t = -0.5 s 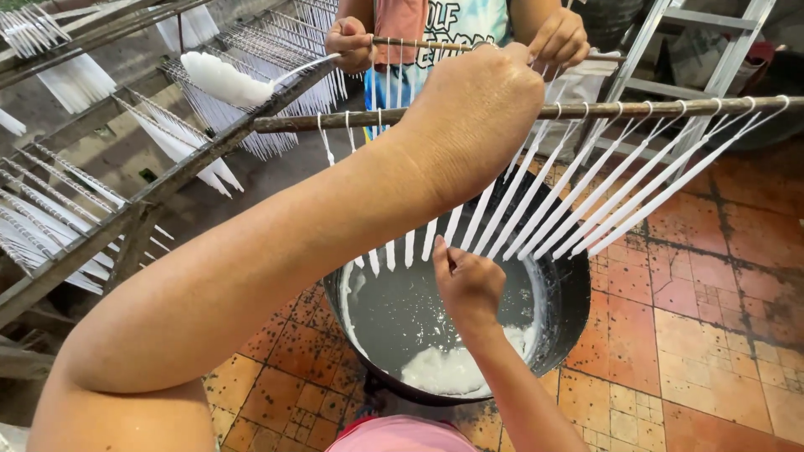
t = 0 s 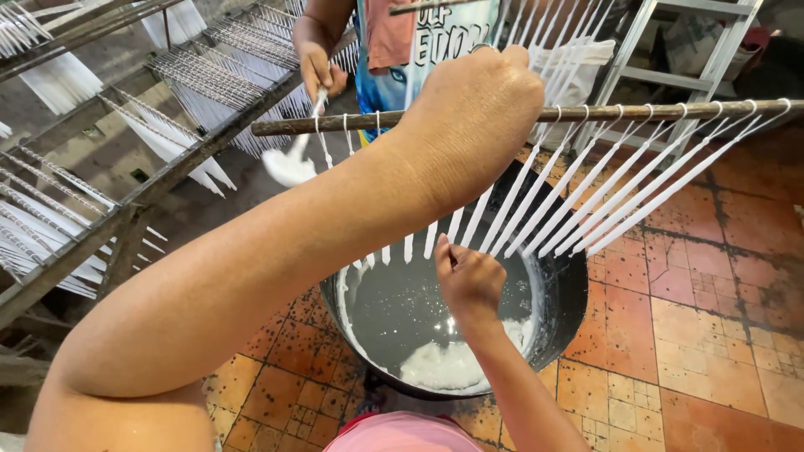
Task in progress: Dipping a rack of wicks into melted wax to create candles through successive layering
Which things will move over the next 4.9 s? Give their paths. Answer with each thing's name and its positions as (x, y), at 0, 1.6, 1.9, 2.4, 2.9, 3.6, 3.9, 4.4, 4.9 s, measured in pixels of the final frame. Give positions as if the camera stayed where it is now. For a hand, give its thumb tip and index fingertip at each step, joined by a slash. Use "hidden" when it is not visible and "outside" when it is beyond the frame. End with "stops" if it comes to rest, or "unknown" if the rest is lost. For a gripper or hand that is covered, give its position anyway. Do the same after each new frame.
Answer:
wooden rod with hanging white candles: (534, 144) (485, 62) (487, 71) (475, 123) (483, 160) (456, 231) (445, 241) (436, 275) (437, 267)
left hand: (487, 119)/(507, 121) (442, 7)/(442, 7) (475, 13)/(484, 77) (437, 78)/(438, 79) (446, 180)/(430, 139) (436, 224)/(431, 214) (428, 240)/(423, 234) (420, 283)/(418, 277) (423, 272)/(418, 267)
right hand: (445, 237)/(449, 271) (528, 360)/(568, 352) (529, 358)/(567, 353) (549, 354)/(579, 343) (546, 358)/(583, 336) (550, 351)/(581, 333) (554, 353)/(581, 328) (561, 345)/(583, 328) (556, 351)/(581, 327)

